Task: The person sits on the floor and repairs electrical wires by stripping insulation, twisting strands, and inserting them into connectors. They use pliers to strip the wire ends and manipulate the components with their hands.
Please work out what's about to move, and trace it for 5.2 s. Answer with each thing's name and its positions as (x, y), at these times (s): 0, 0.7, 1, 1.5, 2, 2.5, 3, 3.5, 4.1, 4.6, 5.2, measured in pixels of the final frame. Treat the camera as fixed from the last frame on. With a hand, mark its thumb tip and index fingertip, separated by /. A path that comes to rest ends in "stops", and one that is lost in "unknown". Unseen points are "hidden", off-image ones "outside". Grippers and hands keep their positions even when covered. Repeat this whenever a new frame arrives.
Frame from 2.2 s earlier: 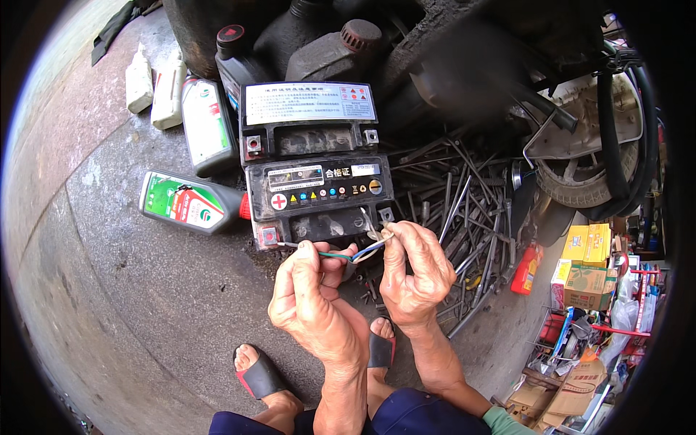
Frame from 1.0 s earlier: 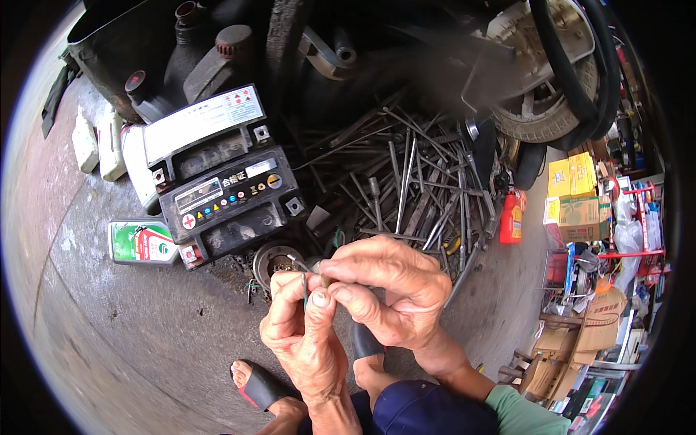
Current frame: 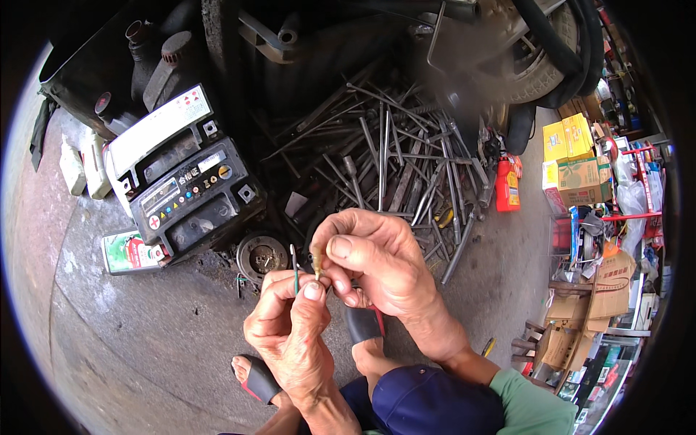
wire harness with connectors and black round housing: (313, 276) (313, 285) (315, 284) (311, 288) (304, 295) (295, 288) (350, 270) (281, 338) (281, 310) (305, 312) (340, 318)
left hand: (314, 286)/(317, 283) (311, 296)/(311, 296) (307, 294)/(313, 293) (308, 296)/(311, 291) (308, 304)/(309, 302) (304, 301)/(305, 298) (353, 297)/(348, 282) (300, 341)/(298, 326) (274, 318)/(277, 307) (293, 297)/(300, 310) (315, 294)/(317, 295)
right hand: (332, 245)/(313, 247) (324, 267)/(316, 266) (322, 265)/(314, 266) (327, 270)/(311, 269) (319, 290)/(303, 284) (312, 282)/(297, 278) (368, 267)/(357, 268) (297, 343)/(289, 313) (301, 317)/(296, 292) (332, 291)/(334, 283) (425, 290)/(426, 289)

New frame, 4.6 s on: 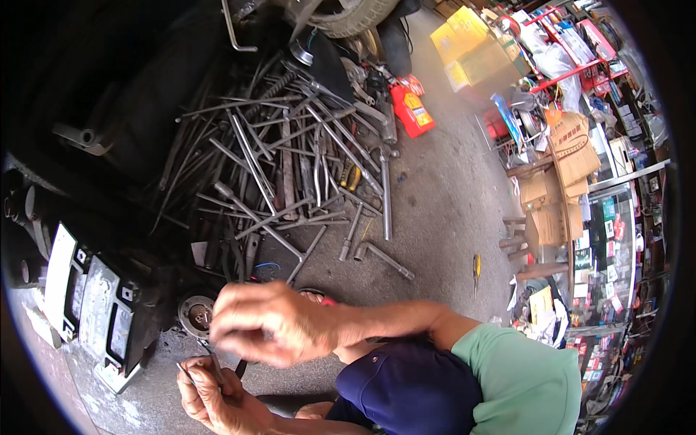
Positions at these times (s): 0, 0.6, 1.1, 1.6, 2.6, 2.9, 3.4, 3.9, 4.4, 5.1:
wire harness with connectors and black round housing: (214, 370) (247, 362) (223, 389) (239, 366) (245, 343) (246, 343) (250, 328) (281, 280) (307, 272) (243, 389)
yellow-handled needle-nose pliers: (476, 272) (476, 272) (476, 272) (476, 272) (476, 272) (476, 272) (476, 272) (476, 272) (471, 271) (419, 273)
left hand: (196, 363)/(210, 370) (206, 356)/(215, 352) (193, 381)/(182, 356) (219, 352)/(208, 330) (228, 329)/(232, 328) (231, 329)/(235, 333) (250, 322)/(245, 322) (271, 265)/(268, 261) (297, 252)/(291, 258) (269, 384)/(253, 396)
right hand: (228, 341)/(225, 333) (370, 259)/(370, 256) (319, 260)/(321, 259) (268, 210)/(270, 209) (236, 321)/(237, 316) (239, 329)/(251, 319) (269, 309)/(270, 308) (452, 273)/(457, 272) (465, 277)/(470, 270) (417, 279)/(419, 285)

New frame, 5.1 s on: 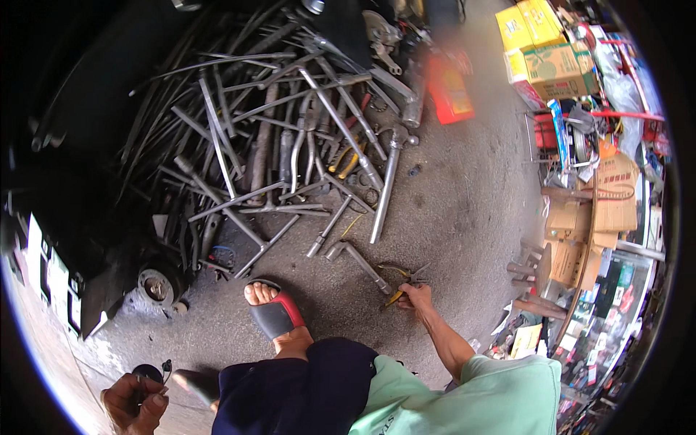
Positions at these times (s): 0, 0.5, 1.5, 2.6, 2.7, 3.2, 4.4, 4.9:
wire harness with connectors and black round housing: (147, 389) (149, 402) (138, 389) (137, 378) (138, 378) (136, 378) (149, 384) (154, 384)
yellow-handled needle-nose pliers: (405, 282) (422, 258) (152, 395) (166, 381) (166, 381) (170, 381) (180, 390) (194, 371)
left hand: (163, 395)/(157, 394) (138, 402)/(146, 401) (141, 396)/(143, 389) (142, 380)/(138, 376) (142, 380)/(138, 376) (142, 377)/(135, 373) (152, 397)/(147, 382) (144, 384)/(149, 380)
right hand: (403, 285)/(403, 291) (433, 251)/(431, 245) (182, 403)/(180, 384) (191, 392)/(194, 381) (191, 392)/(194, 381) (193, 392)/(192, 379) (186, 407)/(205, 401) (198, 386)/(207, 375)

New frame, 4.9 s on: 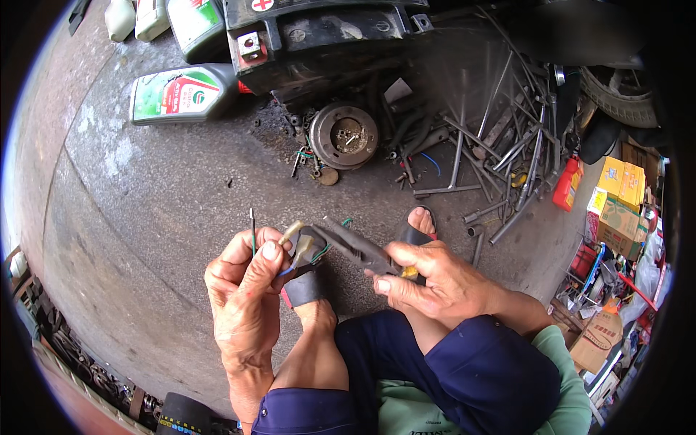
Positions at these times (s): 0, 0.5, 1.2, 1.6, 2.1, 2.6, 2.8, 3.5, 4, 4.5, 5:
wire harness with connectors and black round housing: (295, 252) (303, 247) (328, 247) (314, 236) (316, 233) (322, 241) (323, 243) (331, 248) (315, 255) (322, 261) (329, 266)
yellow-handled needle-nose pliers: (381, 262) (378, 211) (369, 190) stops
left hand: (270, 244)/(277, 241) (283, 238)/(292, 240) (325, 257)/(318, 256) (319, 247)/(302, 250) (318, 245)/(314, 244) (346, 259)/(327, 250) (342, 258)/(327, 249) (331, 257)/(326, 263) (335, 272)/(327, 270) (337, 272)/(326, 267) (351, 284)/(332, 281)
right hand: (380, 286)/(390, 275) (384, 228)/(384, 214) (351, 243)/(327, 229) (359, 227)/(332, 231) (354, 235)/(339, 236) (359, 258)/(354, 248) (356, 260)/(351, 252) (369, 248)/(361, 230) (351, 273)/(352, 255) (353, 278)/(358, 261) (358, 285)/(357, 270)

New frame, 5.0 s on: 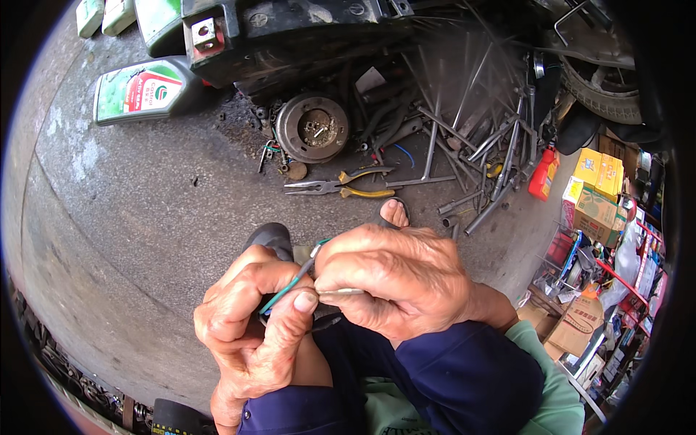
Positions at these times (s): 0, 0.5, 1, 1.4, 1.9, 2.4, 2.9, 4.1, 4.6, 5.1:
wire harness with connectors and black round housing: (298, 274) (299, 264) (301, 268) (306, 267) (305, 271) (303, 269) (296, 269) (303, 261) (304, 269) (293, 248)
left hand: (322, 293)/(302, 288) (318, 292)/(312, 291) (324, 292)/(310, 291) (328, 294)/(309, 287) (325, 297)/(306, 292) (324, 297)/(309, 288) (320, 300)/(301, 289) (321, 287)/(305, 280) (321, 289)/(304, 285) (300, 272)/(297, 261)
right hand: (331, 292)/(328, 280) (340, 296)/(345, 282) (338, 297)/(341, 283) (341, 299)/(335, 280) (338, 295)/(333, 275) (330, 300)/(330, 285) (321, 304)/(319, 285) (334, 285)/(330, 265) (332, 297)/(323, 276) (334, 258)/(329, 238)

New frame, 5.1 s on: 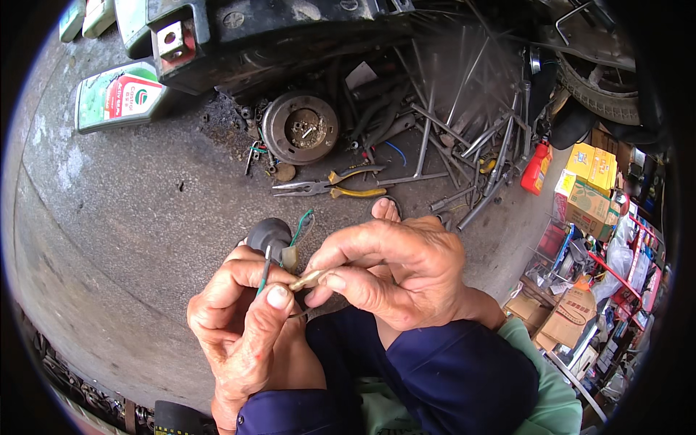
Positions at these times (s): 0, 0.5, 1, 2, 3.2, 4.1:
wire harness with connectors and black round housing: (283, 270) (290, 271) (290, 268) (283, 270) (284, 289) (280, 302)
left hand: (291, 296)/(287, 283) (297, 292)/(294, 284) (297, 285)/(296, 285) (290, 301)/(294, 293) (298, 314)/(290, 297) (298, 334)/(291, 303)
right hand: (326, 278)/(320, 259) (330, 274)/(328, 254) (329, 257)/(313, 245) (295, 296)/(288, 274) (296, 311)/(292, 287) (295, 330)/(283, 308)

